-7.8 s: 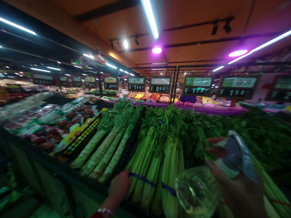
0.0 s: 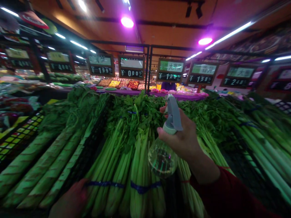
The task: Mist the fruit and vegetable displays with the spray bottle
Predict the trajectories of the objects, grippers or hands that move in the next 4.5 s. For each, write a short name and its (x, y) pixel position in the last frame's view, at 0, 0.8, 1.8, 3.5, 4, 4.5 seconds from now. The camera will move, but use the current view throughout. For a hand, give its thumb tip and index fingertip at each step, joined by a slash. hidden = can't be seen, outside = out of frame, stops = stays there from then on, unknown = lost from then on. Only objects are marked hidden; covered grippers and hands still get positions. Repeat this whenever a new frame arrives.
clear spray bottle with grey trigger head: (166, 145) (134, 154) (127, 161) (196, 144) (217, 151) (221, 182)
right hand: (160, 128)/(162, 111) (129, 135)/(130, 117) (120, 142)/(124, 125) (193, 122)/(199, 110) (212, 125)/(218, 111) (212, 147)/(216, 126)

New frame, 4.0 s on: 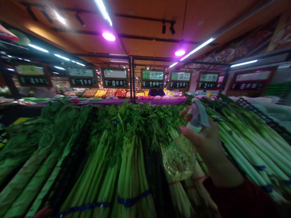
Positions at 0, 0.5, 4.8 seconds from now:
clear spray bottle with grey trigger head: (186, 147) (186, 174) (73, 215)
right hand: (180, 125)/(184, 113) (179, 145)/(181, 126) (22, 196)/(65, 141)

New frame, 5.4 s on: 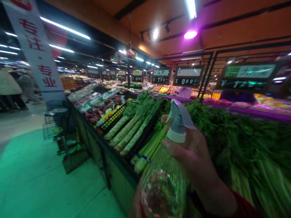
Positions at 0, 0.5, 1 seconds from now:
clear spray bottle with grey trigger head: (168, 170) (168, 170) (130, 153)
right hand: (161, 139)/(166, 117) (160, 143)/(164, 119) (120, 129)/(128, 115)

